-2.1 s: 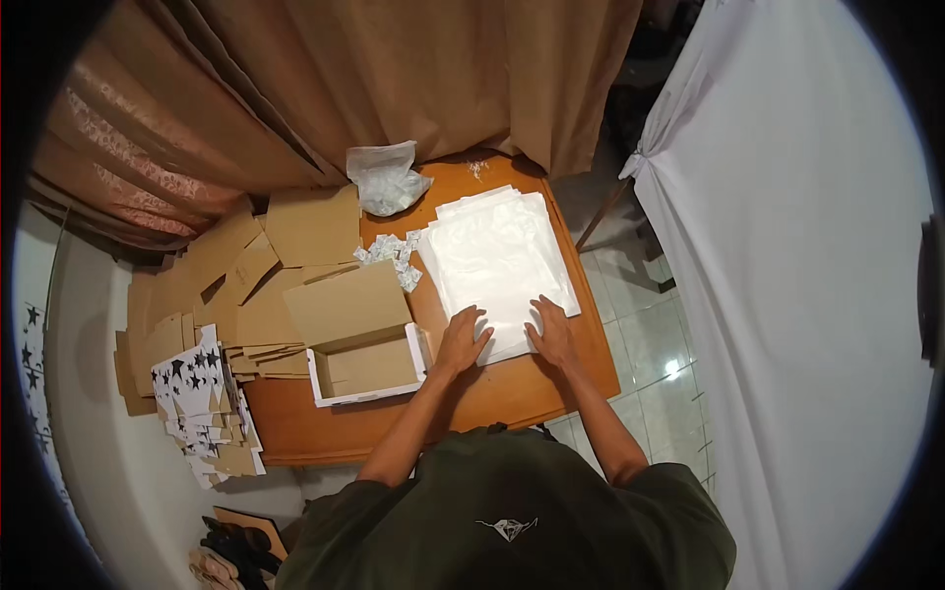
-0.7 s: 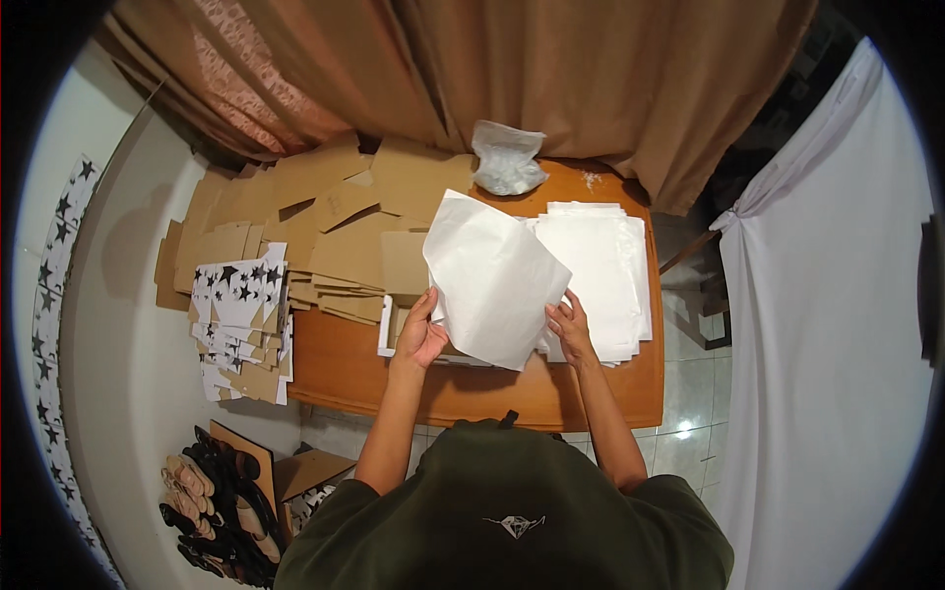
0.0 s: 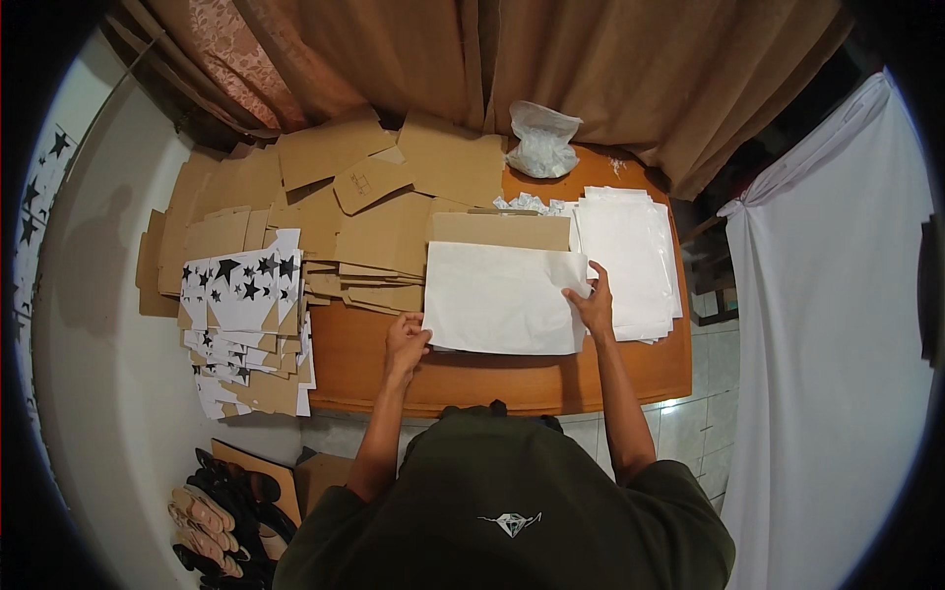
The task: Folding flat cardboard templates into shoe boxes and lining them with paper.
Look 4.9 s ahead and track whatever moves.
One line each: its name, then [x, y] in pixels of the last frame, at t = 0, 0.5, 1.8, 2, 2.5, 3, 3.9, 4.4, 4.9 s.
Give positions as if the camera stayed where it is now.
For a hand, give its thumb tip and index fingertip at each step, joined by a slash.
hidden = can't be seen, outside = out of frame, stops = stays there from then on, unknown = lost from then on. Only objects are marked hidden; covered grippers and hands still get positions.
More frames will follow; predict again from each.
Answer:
white lining paper sheet: [503, 298] [500, 302] [489, 351] [488, 352] [488, 352] [489, 354] [490, 347] stops
small silica gel packet: hidden hidden hidden hidden hidden hidden hidden [532, 226] [548, 189]
left hand: [432, 330]/[423, 317] [472, 319]/[473, 304] [455, 358]/[473, 330] [453, 363]/[470, 332] [454, 360]/[471, 332] [454, 355]/[475, 326] [520, 215]/[518, 205] [524, 240]/[523, 231] [546, 196]/[542, 192]
right hand: [564, 291]/[589, 263] [530, 322]/[534, 294] [519, 350]/[499, 326] [515, 352]/[497, 325] [514, 349]/[503, 326] [517, 348]/[506, 326] [545, 230]/[548, 216] [532, 242]/[537, 236] [550, 196]/[551, 197]

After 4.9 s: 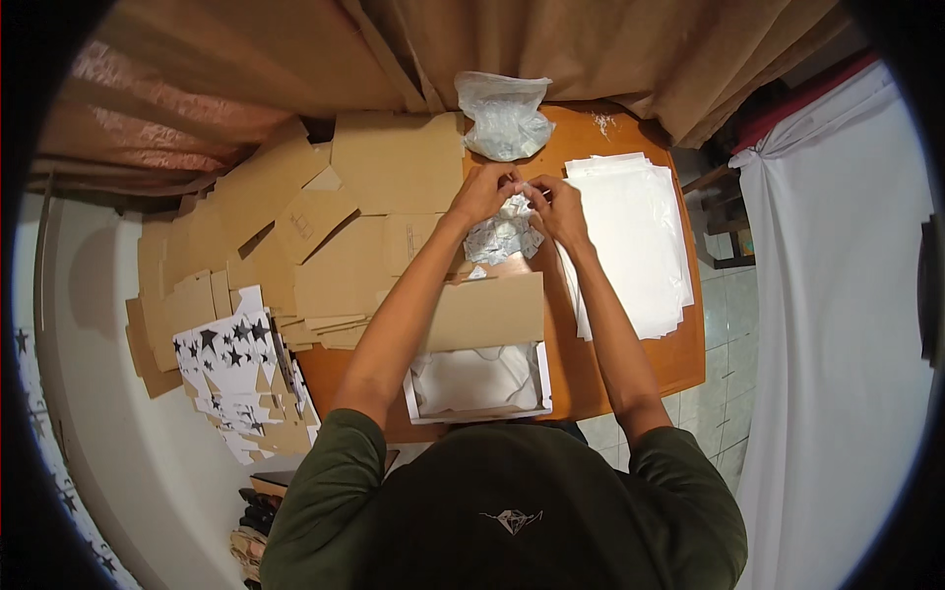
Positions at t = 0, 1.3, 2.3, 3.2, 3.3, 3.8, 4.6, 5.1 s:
white shoe box with black stars: [478, 372] [472, 379] [469, 399] [476, 369] stops
small silica gel packet: [520, 186] [472, 384] hidden hidden hidden hidden hidden hidden
left hand: [521, 189]/[516, 184] [429, 280]/[429, 261] [448, 397]/[452, 384] [451, 399]/[462, 392] [454, 400]/[462, 393] [472, 399]/[472, 394] stops
right hand: [525, 188]/[527, 187] [488, 287]/[475, 267] [499, 389]/[496, 377] [502, 397]/[496, 388] [500, 401]/[495, 391] [498, 405]/[489, 394] stops

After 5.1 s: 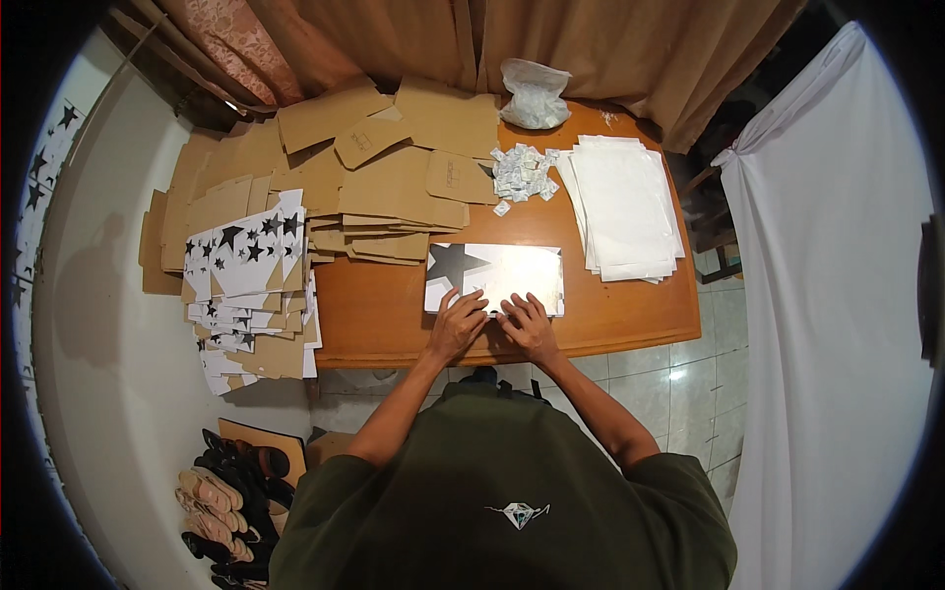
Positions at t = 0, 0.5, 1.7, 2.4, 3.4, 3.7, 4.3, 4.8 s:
left hand: [485, 319]/[483, 316] [484, 320]/[484, 311] [481, 322]/[479, 311] [489, 320]/[496, 291] [486, 317]/[489, 305] [482, 322]/[484, 310] [483, 322]/[487, 314] [492, 325]/[493, 313]

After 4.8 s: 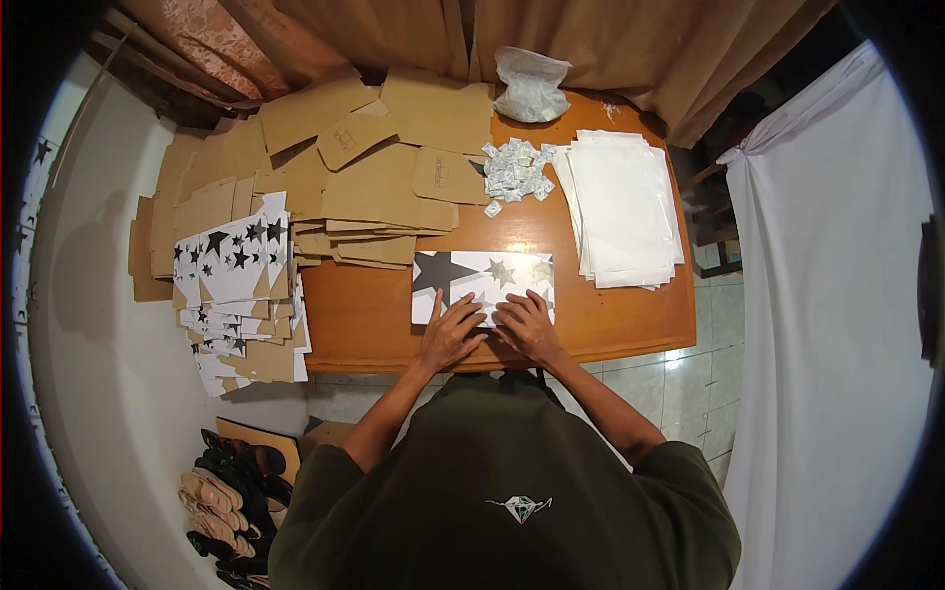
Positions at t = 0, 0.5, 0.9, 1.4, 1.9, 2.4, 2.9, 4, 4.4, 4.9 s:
white shoe box with black stars: [483, 289] [486, 287] [481, 293] [487, 332] [422, 553] hidden hidden hidden hidden hidden
left hand: [481, 332]/[482, 320] [484, 331]/[484, 318] [540, 336]/[500, 332] [517, 365]/[473, 375] [473, 523]/[435, 556] outside unknown
right hand: [498, 329]/[499, 315] [508, 317]/[505, 297] [533, 264]/[531, 228] [533, 321]/[507, 283] [463, 477]/[420, 483] outside unknown

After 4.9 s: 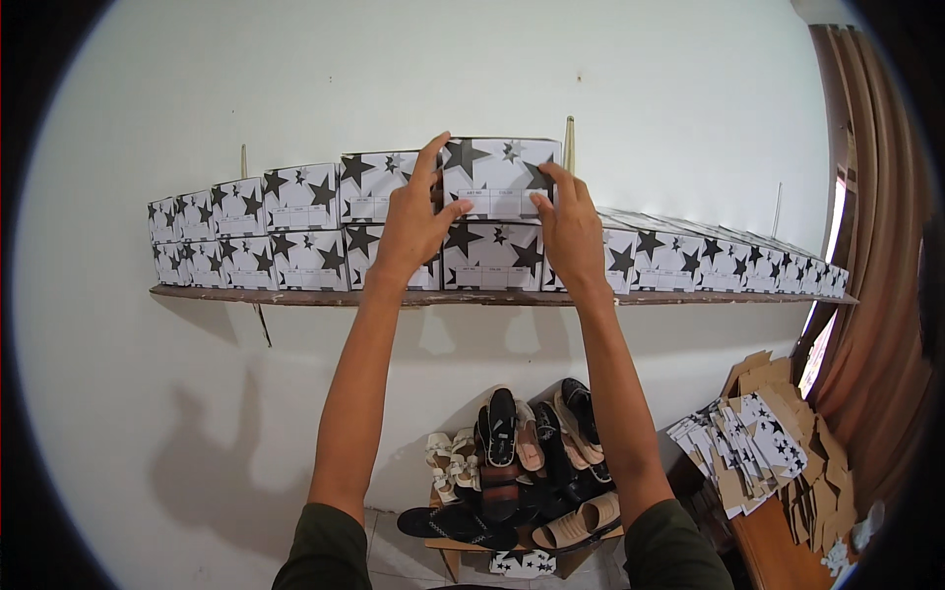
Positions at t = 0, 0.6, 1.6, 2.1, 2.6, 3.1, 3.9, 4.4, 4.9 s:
left hand: [474, 204]/[446, 139] [486, 250]/[477, 216] [554, 428]/[550, 396] [695, 496]/[692, 478] [752, 506]/[749, 490] [762, 472]/[757, 460] [754, 474]/[753, 460] [751, 471]/[753, 457] [760, 450]/[749, 455]
right hand: [538, 196]/[550, 168] [530, 235]/[542, 208] [628, 412]/[654, 383] [743, 521]/[758, 512] [774, 521]/[783, 516] [779, 486]/[785, 482] [771, 476]/[780, 474] [755, 486]/[768, 470] [778, 462]/[779, 460]

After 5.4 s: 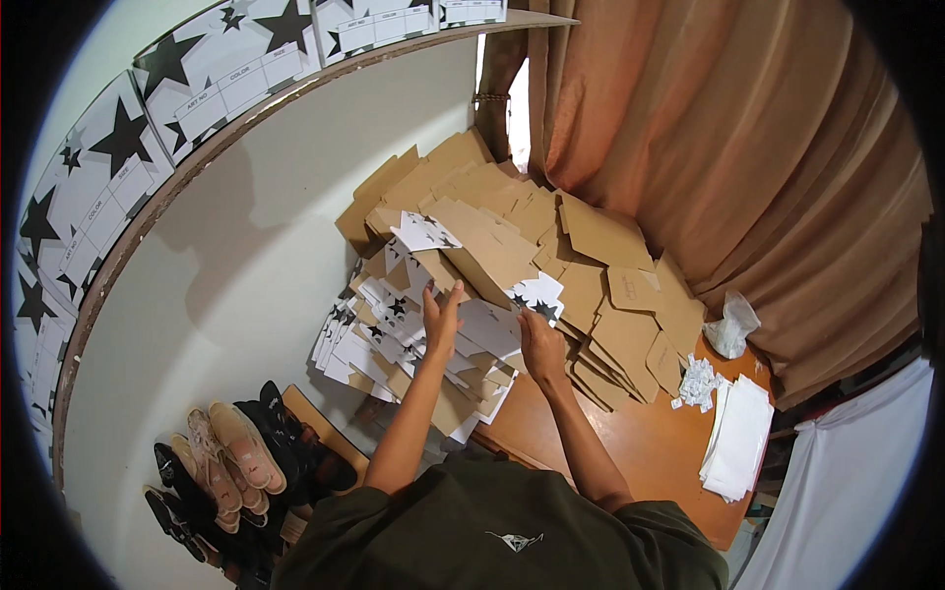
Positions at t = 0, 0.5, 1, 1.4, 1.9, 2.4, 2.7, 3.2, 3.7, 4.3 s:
star-printed cardboard box template: [475, 274] [517, 279] [668, 385] [709, 470] [698, 466] [680, 454] [671, 457] [700, 444] [708, 440] [726, 433]
left hand: [458, 288]/[436, 283] [513, 316]/[512, 296] [628, 403]/[629, 375] [656, 472]/[663, 450] [654, 470]/[664, 442] [660, 454]/[652, 424] [644, 449]/[637, 414] [670, 434]/[674, 407] [714, 420]/[713, 386] [716, 424]/[730, 387]
right hand: [519, 319]/[522, 313] [533, 367]/[559, 328] [681, 430]/[675, 433] [740, 500]/[732, 498] [729, 481]/[720, 485] [710, 455]/[705, 454] [706, 457]/[705, 451] [745, 458]/[739, 446] [715, 492]/[724, 439] [731, 457]/[749, 429]

